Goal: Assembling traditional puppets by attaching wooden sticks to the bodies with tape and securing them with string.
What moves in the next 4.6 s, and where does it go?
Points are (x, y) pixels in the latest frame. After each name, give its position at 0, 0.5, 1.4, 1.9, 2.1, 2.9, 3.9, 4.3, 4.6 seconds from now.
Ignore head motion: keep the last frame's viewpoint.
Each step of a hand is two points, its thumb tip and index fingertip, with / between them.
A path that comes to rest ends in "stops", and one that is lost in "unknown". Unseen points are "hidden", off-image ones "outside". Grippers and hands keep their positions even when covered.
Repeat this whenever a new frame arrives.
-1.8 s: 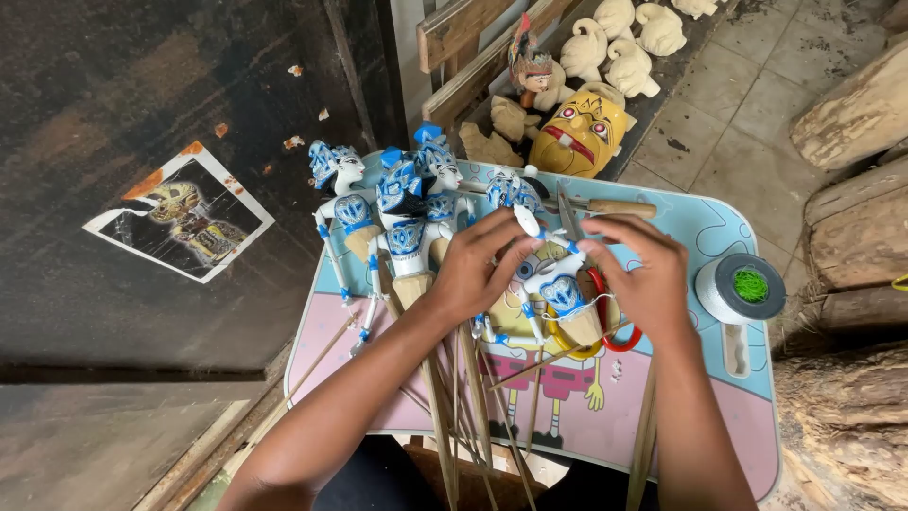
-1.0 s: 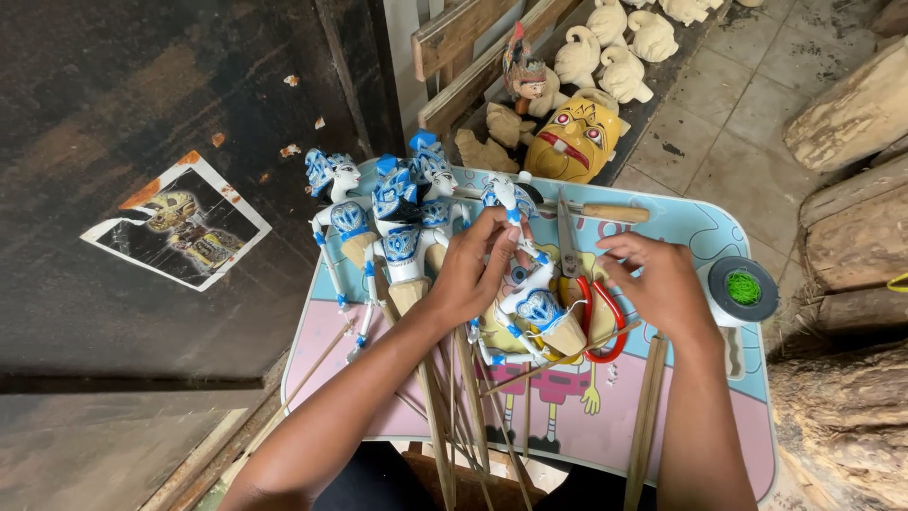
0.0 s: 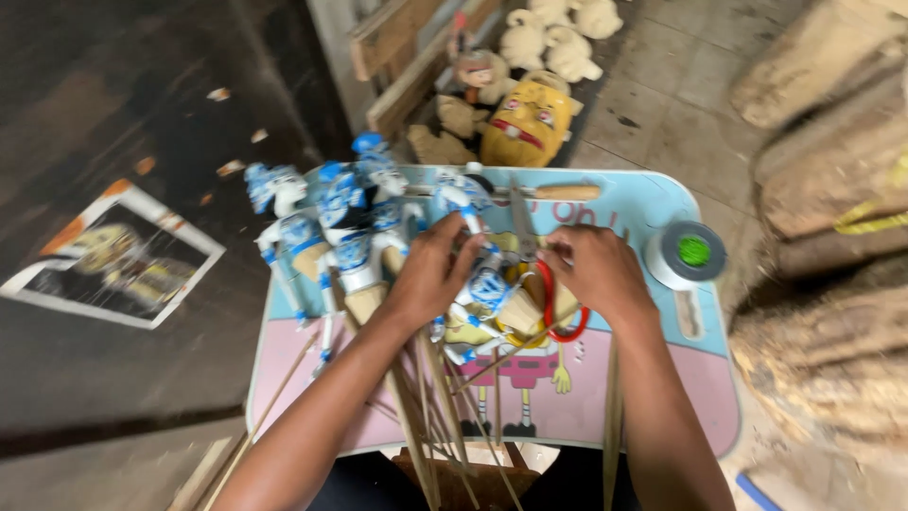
blue and white puppet body: (488, 288) (486, 295) (501, 289) (501, 299) (477, 305) (492, 298) (514, 304) stops
thread spool with green center: (687, 255) (687, 255) (666, 241) (613, 239) (580, 229) (564, 216) stops
left hand: (477, 239)/(475, 232) (465, 247)/(465, 245) (489, 242)/(482, 245) (511, 239)/(507, 242) (499, 241)/(498, 228) (475, 232)/(478, 226) (511, 241)/(518, 234) (516, 246)/(518, 241) (502, 241)/(499, 248)
right hand: (549, 256)/(547, 245) (574, 252)/(574, 233) (631, 263)/(651, 218) (579, 262)/(594, 213) (557, 257)/(573, 202) (549, 235)/(573, 184) (509, 237)/(505, 225) (509, 235)/(513, 225) (595, 222)/(593, 210)

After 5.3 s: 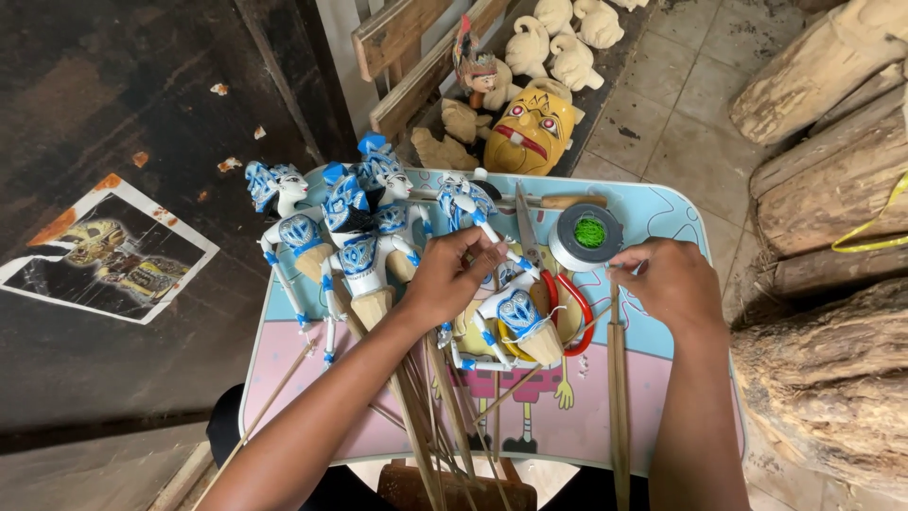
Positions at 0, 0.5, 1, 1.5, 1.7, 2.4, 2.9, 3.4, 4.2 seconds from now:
blue and white puppet body: (516, 312) (518, 318) (508, 322) (511, 325) (506, 341) stops
thread spool with green center: (585, 237) (585, 237) (585, 237) (585, 237) (585, 237) (572, 252) (569, 241) (526, 277) (521, 259)
left hand: (501, 240)/(497, 261) (490, 242)/(490, 251) (486, 239)/(470, 220) (490, 249)/(471, 221) (490, 250)/(484, 212) (536, 304)/(543, 266) (533, 299)/(540, 260) (532, 291)/(536, 224) (511, 252)/(513, 213)
right hand: (615, 273)/(613, 262) (622, 244)/(615, 242) (624, 229)/(619, 236) (629, 224)/(620, 228) (630, 223)/(621, 226) (561, 282)/(560, 238) (557, 252)/(576, 196) (552, 236)/(529, 213) (583, 236)/(574, 232)

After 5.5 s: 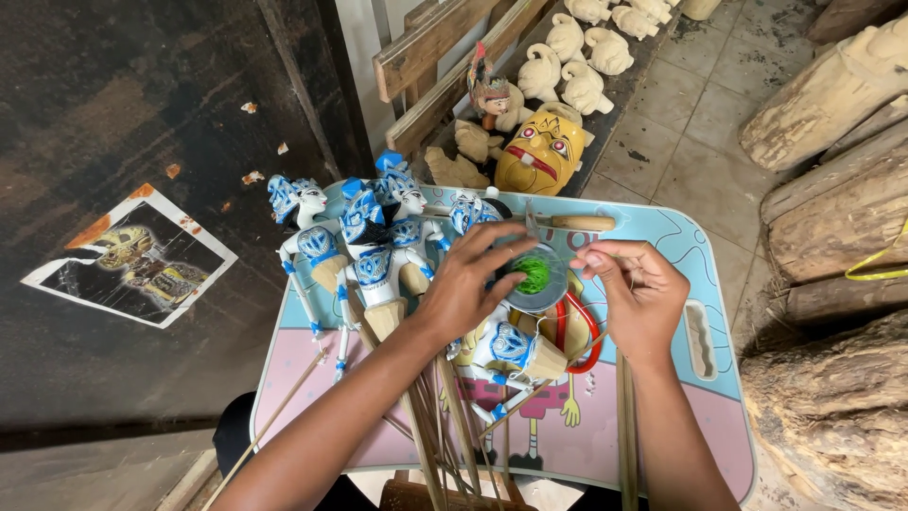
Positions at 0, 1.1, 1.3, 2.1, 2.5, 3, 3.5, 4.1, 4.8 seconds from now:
thread spool with green center: (532, 277) (544, 292) (543, 291) (536, 291) (525, 274) (516, 269) (503, 268) (489, 252) (498, 269)
red and yellow handled scissors: (565, 312) (565, 312) (565, 312) (565, 312) (565, 312) (537, 297) (563, 286) (563, 288) (598, 249)
left hand: (521, 273)/(539, 239) (537, 278)/(530, 276) (534, 281)/(530, 275) (525, 270)/(531, 270) (506, 256)/(511, 260) (494, 245)/(500, 249) (485, 237)/(490, 238) (457, 220)/(464, 222) (479, 229)/(484, 230)
right hand: (590, 252)/(592, 247) (589, 255)/(595, 254) (582, 259)/(586, 258) (636, 230)/(649, 228) (599, 246)/(606, 233) (535, 310)/(559, 288) (553, 303)/(559, 298) (562, 303)/(573, 304) (611, 254)/(596, 246)

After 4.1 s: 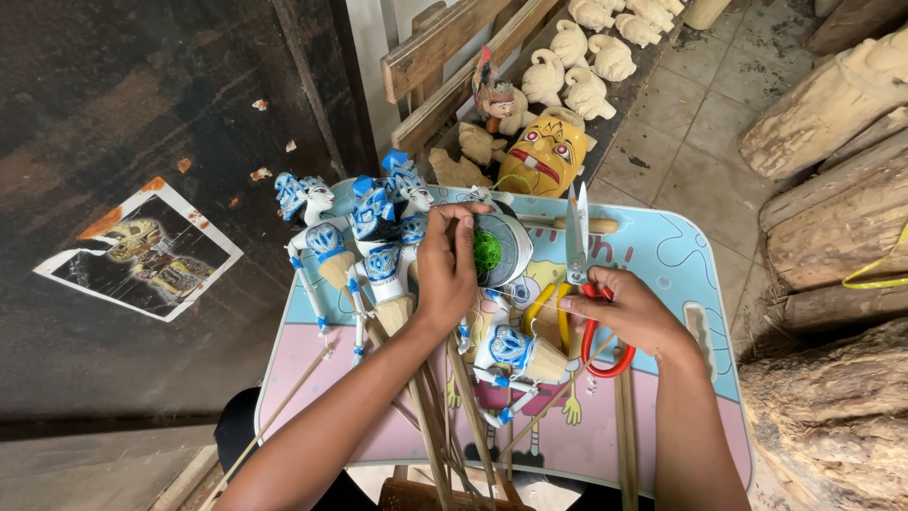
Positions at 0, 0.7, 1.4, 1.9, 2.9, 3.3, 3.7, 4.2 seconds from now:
thread spool with green center: (497, 250) (505, 266) (509, 270) stops
red and yellow handled scissors: (577, 280) (622, 238) (698, 199) (594, 239) (570, 283) stops
left hand: (465, 218)/(473, 220) (487, 228)/(491, 229) (498, 241)/(505, 242) (492, 236)/(497, 237) (487, 226)/(491, 226) (495, 228)/(500, 230) stops
right hand: (566, 302)/(577, 303) (616, 254)/(601, 246) (697, 245)/(678, 198) (649, 258)/(600, 261) (585, 318)/(574, 274) (584, 317)/(577, 268) (578, 315)/(576, 263) (575, 314)/(572, 265)

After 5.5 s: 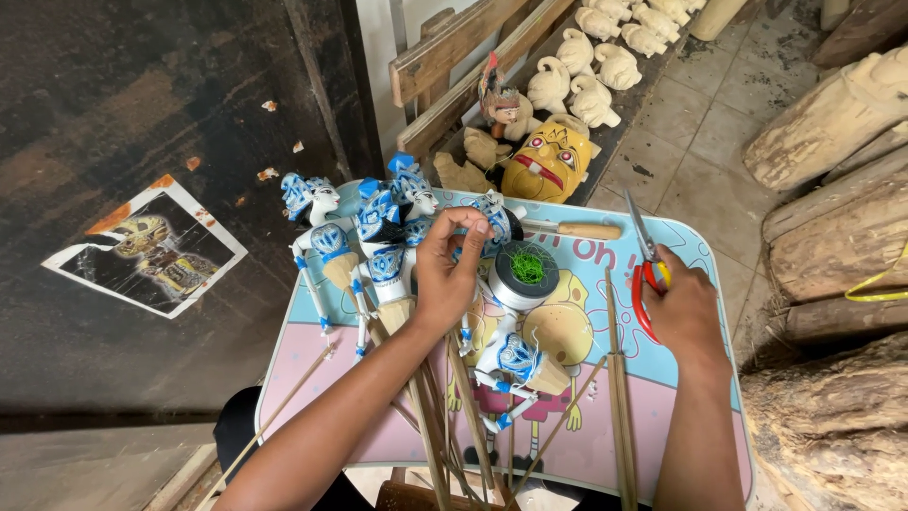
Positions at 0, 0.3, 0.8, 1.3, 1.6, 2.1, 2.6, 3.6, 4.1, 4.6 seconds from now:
thread spool with green center: (524, 275) (524, 275) (524, 275) (524, 275) (524, 275) (524, 275) (529, 274) (652, 248) stops
red and yellow handled scissors: (648, 261) (628, 262) (624, 272) (623, 276) (618, 282) (617, 289) (625, 288) stops
left hand: (480, 222)/(488, 224) (496, 234)/(502, 236) (499, 241)/(506, 245) (498, 239)/(505, 241) (498, 241)/(507, 243) (497, 238)/(503, 241) (509, 244)/(516, 247) (514, 261)/(521, 262) (530, 275)/(542, 277) (523, 270)/(531, 270)
right hand: (651, 285)/(663, 252) (628, 286)/(644, 249) (612, 299)/(639, 275) (609, 306)/(639, 281) (612, 312)/(637, 284) (618, 308)/(628, 296) (516, 305)/(553, 234) (631, 264)/(698, 221) (536, 287)/(529, 262) (543, 280)/(537, 286)

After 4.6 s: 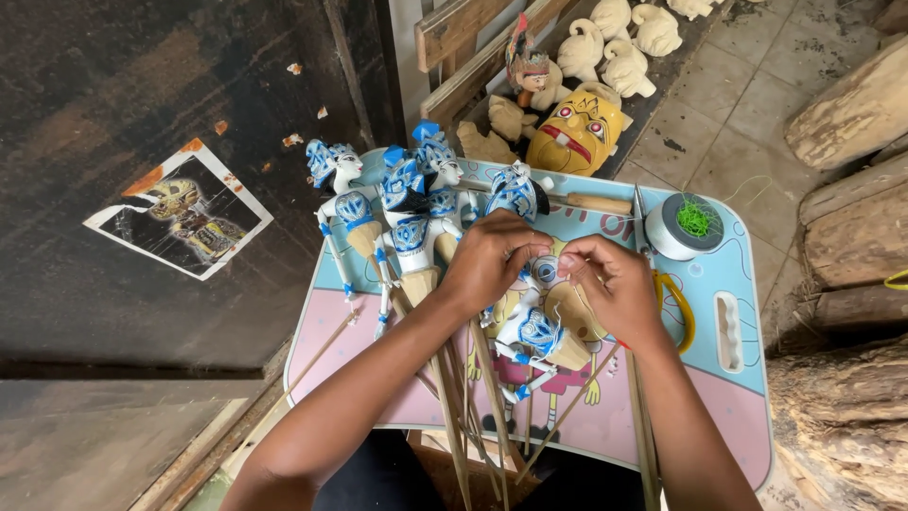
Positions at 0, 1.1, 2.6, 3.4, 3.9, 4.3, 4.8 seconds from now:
piece of thin string: (579, 295) (578, 292) (561, 254) (554, 256) (567, 270) (575, 271) hidden
left hand: (546, 244)/(553, 244) (556, 251)/(567, 243) (552, 247)/(558, 244) (550, 248)/(551, 248) (511, 213)/(525, 209) (495, 224)/(504, 216) (461, 217)/(471, 206)
right hand: (565, 255)/(559, 260) (568, 250)/(557, 248) (562, 260)/(555, 257) (558, 259)/(547, 255) (550, 264)/(548, 257) (545, 267)/(542, 259) (533, 275)/(528, 271)

